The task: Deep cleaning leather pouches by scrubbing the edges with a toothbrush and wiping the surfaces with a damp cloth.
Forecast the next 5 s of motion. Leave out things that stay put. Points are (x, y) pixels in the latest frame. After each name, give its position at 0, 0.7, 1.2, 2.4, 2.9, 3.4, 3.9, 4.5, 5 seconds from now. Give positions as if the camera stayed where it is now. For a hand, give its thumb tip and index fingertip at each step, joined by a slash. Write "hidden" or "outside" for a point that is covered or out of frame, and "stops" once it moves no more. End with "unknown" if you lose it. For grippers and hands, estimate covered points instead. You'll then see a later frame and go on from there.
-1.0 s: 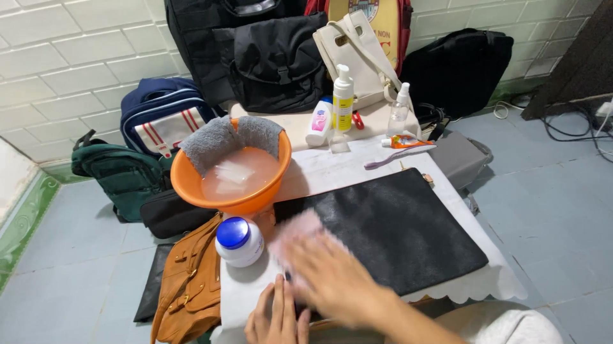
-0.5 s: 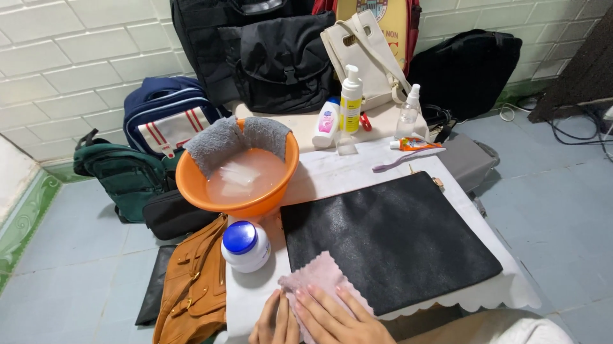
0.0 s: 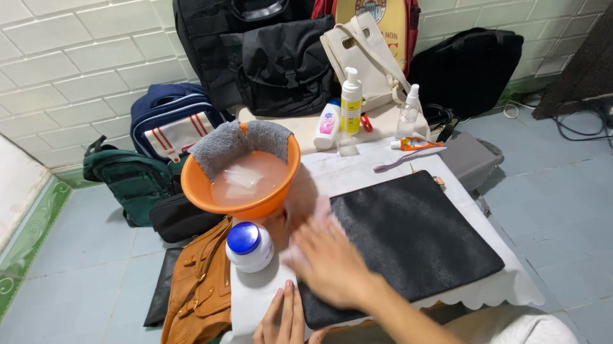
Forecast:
pink cleaning cloth: (308, 232) (350, 198) (368, 239) (321, 295) (378, 203) (431, 213) (391, 207) (430, 210) (409, 266)
left hand: (332, 323)/(298, 291) (336, 324)/(297, 291) (332, 326)/(296, 291) (297, 312)/(298, 300) (325, 315)/(291, 281) (334, 320)/(294, 283) (341, 320)/(294, 285) (341, 320)/(293, 286) (367, 322)/(323, 282)
right hand: (287, 259)/(297, 242) (325, 215)/(335, 186) (342, 276)/(350, 227) (313, 330)/(301, 311) (350, 219)/(358, 190) (416, 233)/(414, 206) (376, 236)/(375, 232) (407, 238)/(412, 204) (386, 318)/(391, 264)

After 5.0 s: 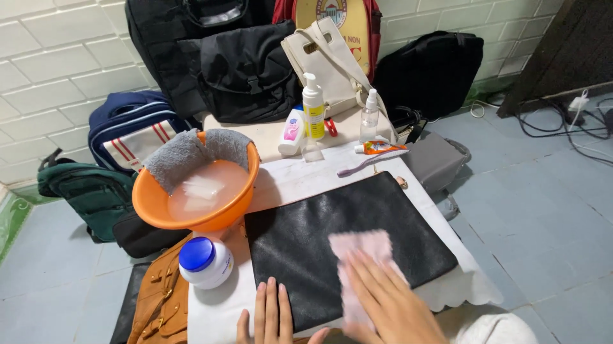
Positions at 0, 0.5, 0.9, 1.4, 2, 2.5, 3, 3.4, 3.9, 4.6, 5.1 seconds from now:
pink cleaning cloth: (365, 269) (351, 281) (437, 255) (391, 204) (384, 272) (410, 246) (420, 228) (304, 291) (354, 227) (252, 248) (244, 240)
black leather zip pouch: (347, 247) (347, 247) (347, 247) (347, 247) (347, 247) (347, 247) (347, 247) (347, 247) (357, 241) (360, 235) (359, 233)
left hand: (331, 328)/(285, 291) (322, 322)/(283, 288) (326, 322)/(283, 287) (325, 326)/(285, 289) (323, 326)/(281, 290) (327, 326)/(283, 290) (310, 332)/(266, 296) (281, 327)/(266, 293) (319, 294)/(286, 266) (314, 311)/(293, 278) (316, 314)/(300, 288)
right hand: (343, 324)/(347, 269) (317, 336)/(330, 284) (414, 271)/(424, 242) (380, 220)/(382, 191) (332, 330)/(366, 271) (370, 279)/(388, 239) (393, 255)/(407, 221) (297, 323)/(286, 298) (379, 217)/(367, 200) (270, 270)/(249, 243) (258, 262)/(245, 239)

